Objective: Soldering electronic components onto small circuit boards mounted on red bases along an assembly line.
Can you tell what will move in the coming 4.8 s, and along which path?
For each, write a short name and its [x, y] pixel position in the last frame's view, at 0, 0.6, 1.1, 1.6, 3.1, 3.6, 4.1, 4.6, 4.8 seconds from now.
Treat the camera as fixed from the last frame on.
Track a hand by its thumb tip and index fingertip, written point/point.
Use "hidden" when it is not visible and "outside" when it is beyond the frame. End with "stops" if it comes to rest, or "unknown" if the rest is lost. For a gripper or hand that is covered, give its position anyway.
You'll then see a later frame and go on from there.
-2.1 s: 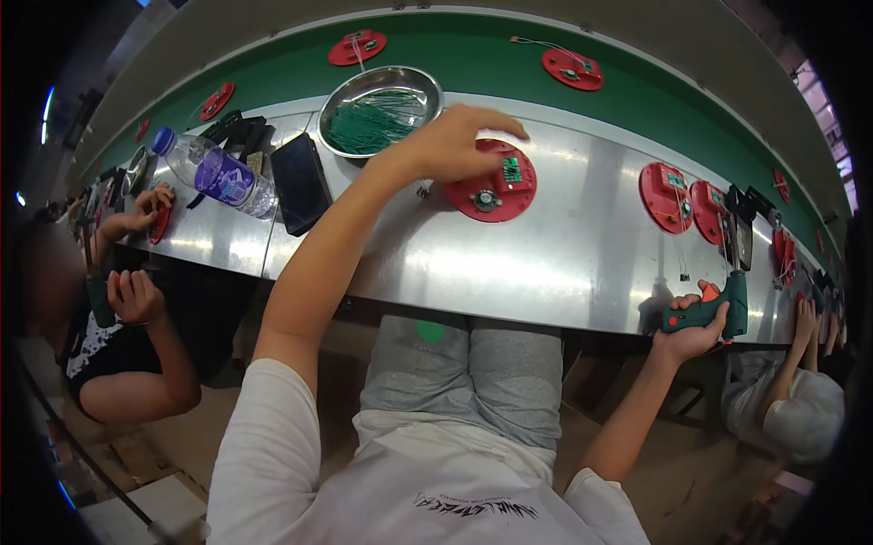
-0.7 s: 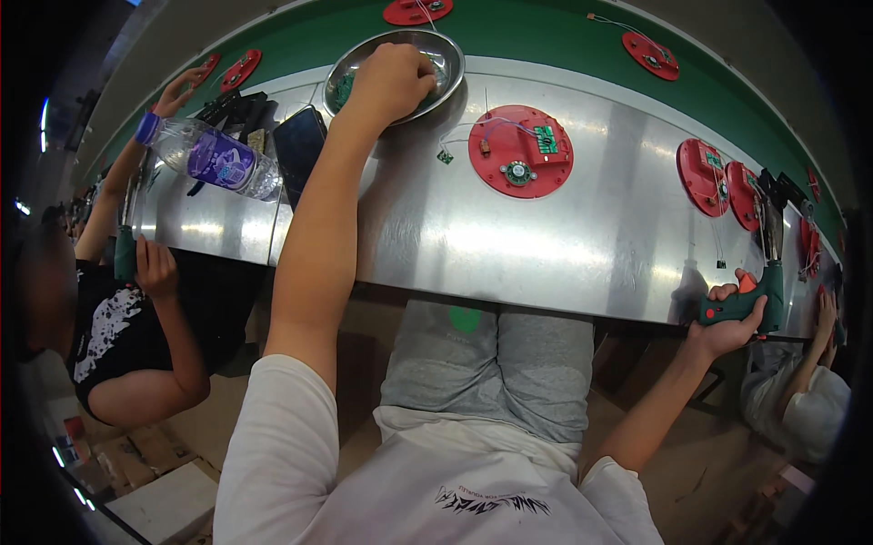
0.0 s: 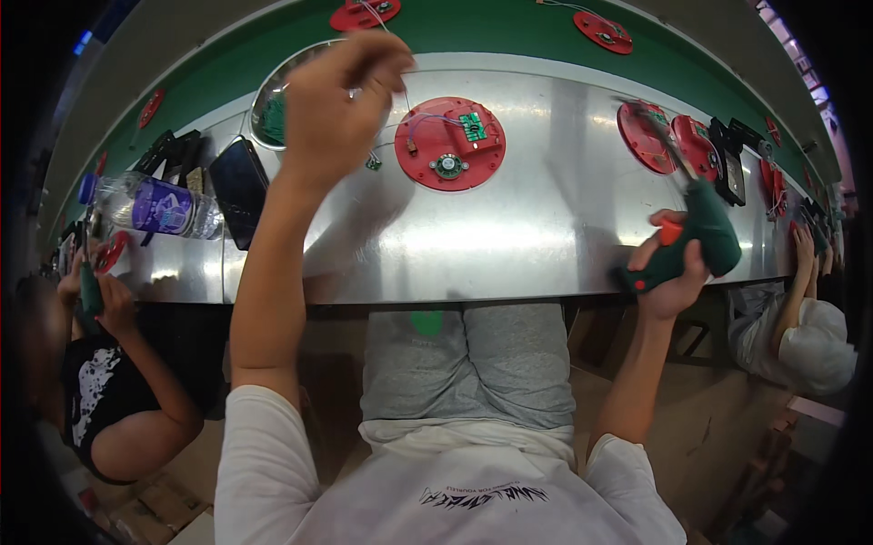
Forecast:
green soldering gun: [707, 225] [616, 200] [617, 185] [647, 178] [612, 184] [693, 212] [711, 231] [715, 248] [712, 240]
red round base with circuit board: [449, 143] [449, 143] [449, 143] [449, 143] [449, 143] [449, 143] [471, 132] outside outside
red round base with circuit board: [366, 12] [366, 12] [366, 12] [366, 12] [366, 12] [366, 12] [366, 12] [561, 25] [548, 26]
thin green wire: hidden [342, 171] [349, 171] [366, 169] [348, 173] [344, 173] hidden hidden hidden
left hand: [394, 64]/[393, 56] [446, 141]/[442, 137] [454, 140]/[448, 136] [457, 155]/[451, 149] [447, 151]/[450, 143] [445, 146]/[444, 146] [460, 147]/[465, 101] [558, 13]/outside [556, 26]/[538, 13]
right hand: [697, 242]/[677, 201] [591, 235]/[586, 191] [598, 215]/[587, 189] [641, 203]/[610, 200] [597, 215]/[584, 189] [680, 227]/[664, 201] [704, 239]/[680, 219] [704, 254]/[684, 233] [704, 250]/[681, 229]

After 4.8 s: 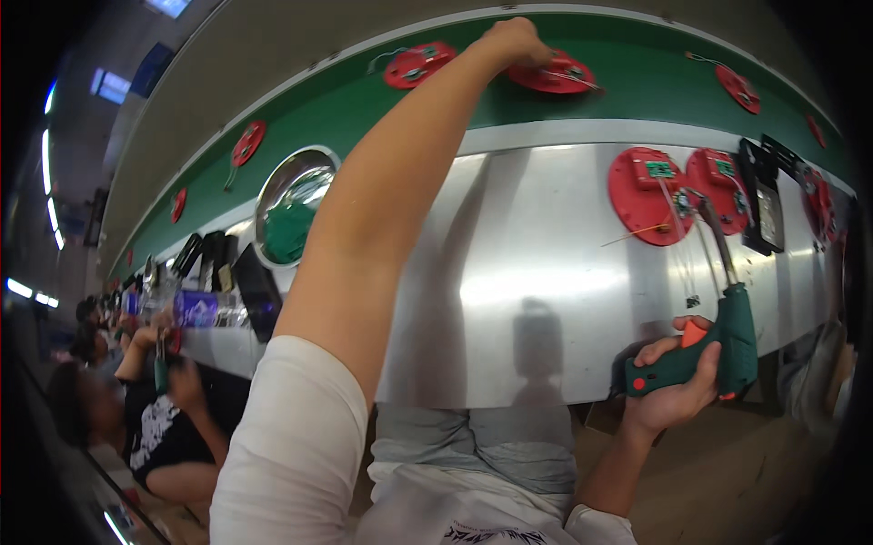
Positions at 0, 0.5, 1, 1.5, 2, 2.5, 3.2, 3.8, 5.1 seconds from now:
green soldering gun: [735, 337] [739, 317] [745, 306] [752, 301] [745, 300] [679, 351] [606, 348] [622, 325] [622, 340]
red round base with circuit board: [551, 72] [474, 264] [446, 268] stops
thin green wire: hidden hidden hidden hidden [314, 160] [336, 196] [374, 256] [372, 256] [364, 262]
left hand: [562, 69]/[543, 56] [442, 249]/[486, 227] [329, 188]/[334, 175] [323, 195]/[330, 192] [306, 163]/[309, 155] [404, 264]/[404, 253] [448, 273]/[448, 265] [441, 277]/[444, 268] [438, 272]/[442, 262]
right hand: [723, 350]/[700, 321] [729, 329]/[703, 308] [737, 311]/[711, 298] [749, 308]/[720, 293] [739, 310]/[709, 295] [657, 369]/[643, 321] [578, 376]/[574, 349] [594, 357]/[589, 317] [593, 367]/[593, 324]

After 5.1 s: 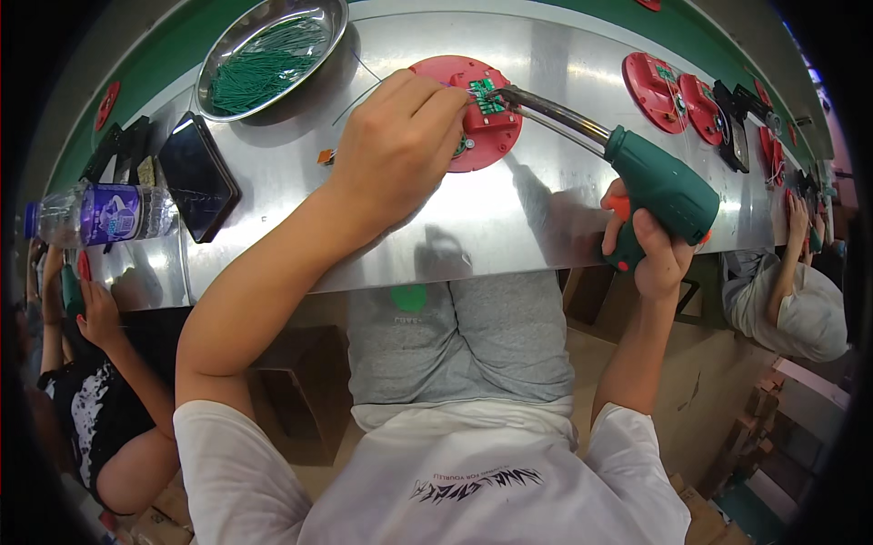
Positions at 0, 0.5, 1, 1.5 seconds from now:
green soldering gun: [663, 185] [657, 177] [696, 173] [691, 166]
left hand: [455, 113]/[468, 98] [457, 118]/[456, 114] [458, 121]/[457, 116] [404, 60]/[397, 39]
right hand: [638, 212]/[629, 172] [638, 208]/[623, 171] [690, 188]/[654, 157] [689, 181]/[655, 160]

